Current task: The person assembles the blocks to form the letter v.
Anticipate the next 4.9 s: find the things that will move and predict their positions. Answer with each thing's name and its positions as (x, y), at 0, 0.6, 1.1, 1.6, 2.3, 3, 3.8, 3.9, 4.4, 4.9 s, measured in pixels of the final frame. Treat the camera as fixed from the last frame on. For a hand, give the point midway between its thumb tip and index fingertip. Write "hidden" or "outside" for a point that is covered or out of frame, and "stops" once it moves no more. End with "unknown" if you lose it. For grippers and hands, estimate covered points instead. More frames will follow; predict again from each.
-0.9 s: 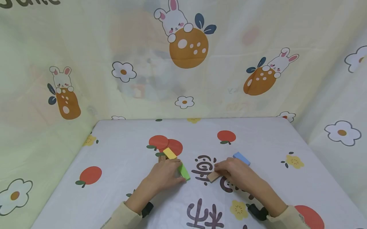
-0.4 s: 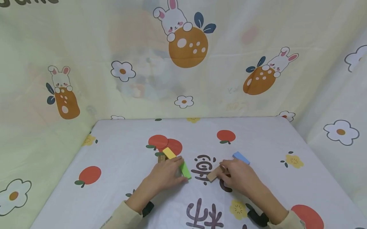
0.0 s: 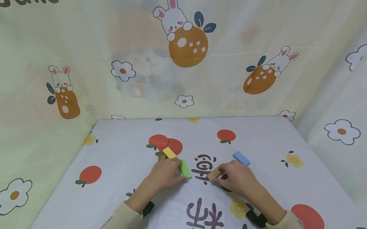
green block: (185, 170) (186, 170) (186, 170) (189, 169) (190, 168) (191, 168) (194, 167) stops
light wooden block: (214, 174) (214, 173) (213, 172) (212, 172) (210, 170) (209, 168) (207, 167) stops
left hand: (190, 171) (190, 172) (191, 170) (193, 169) (194, 168) (194, 168) (197, 167) stops
right hand: (220, 176) (220, 175) (218, 172) (217, 170) (215, 168) (216, 172) stops

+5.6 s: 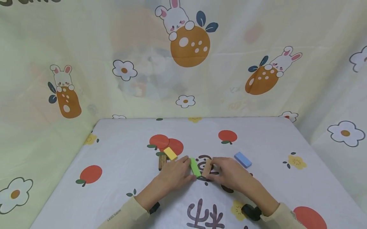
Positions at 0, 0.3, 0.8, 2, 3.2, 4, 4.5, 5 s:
red block: hidden hidden (235, 171) (234, 167) (229, 165) (229, 163) (227, 160) (223, 156)
left hand: (199, 166) (202, 162) (205, 172) unknown
right hand: (215, 171) (221, 161) (232, 160) (236, 167) (234, 157) (232, 164) (231, 162) (227, 157)

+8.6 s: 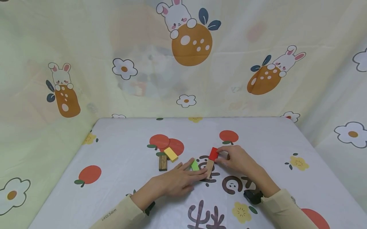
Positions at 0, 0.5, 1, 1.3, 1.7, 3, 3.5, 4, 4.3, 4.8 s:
blue block: hidden hidden hidden hidden hidden (244, 159) (241, 158) (238, 155) (236, 154) (234, 153)
right hand: (221, 156) (221, 156) (222, 156) (223, 156) (230, 155) (247, 160) (245, 159) (242, 156) (240, 155) (237, 153)

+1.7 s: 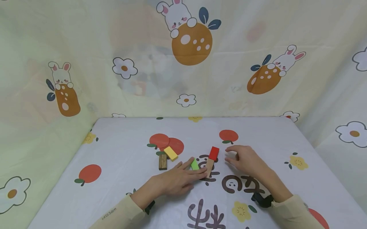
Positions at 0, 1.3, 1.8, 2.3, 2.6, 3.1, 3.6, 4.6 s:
blue block: hidden (244, 158) (241, 157) (238, 155) (236, 153) (233, 152) stops
right hand: (230, 155) (247, 159) (245, 158) (242, 156) (239, 154) (237, 153) (236, 153) (240, 154)

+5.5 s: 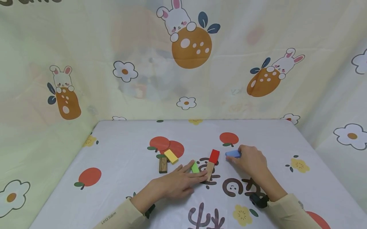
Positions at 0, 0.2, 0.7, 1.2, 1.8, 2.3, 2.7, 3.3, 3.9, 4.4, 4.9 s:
blue block: (233, 154) (233, 153) (229, 151) (229, 151) (227, 149) (225, 148) (223, 147) (220, 146) stops
right hand: (238, 156) (237, 154) (234, 152) (235, 153) (233, 151) (232, 150) (230, 148) (226, 147) stops

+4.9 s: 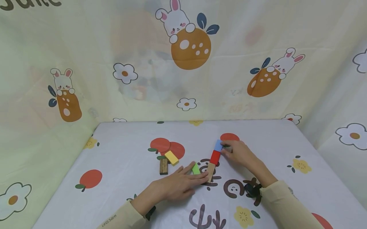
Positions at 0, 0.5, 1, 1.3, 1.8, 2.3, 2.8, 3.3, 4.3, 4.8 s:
right hand: (225, 147) (226, 147) (226, 148) (223, 153) (219, 159) stops

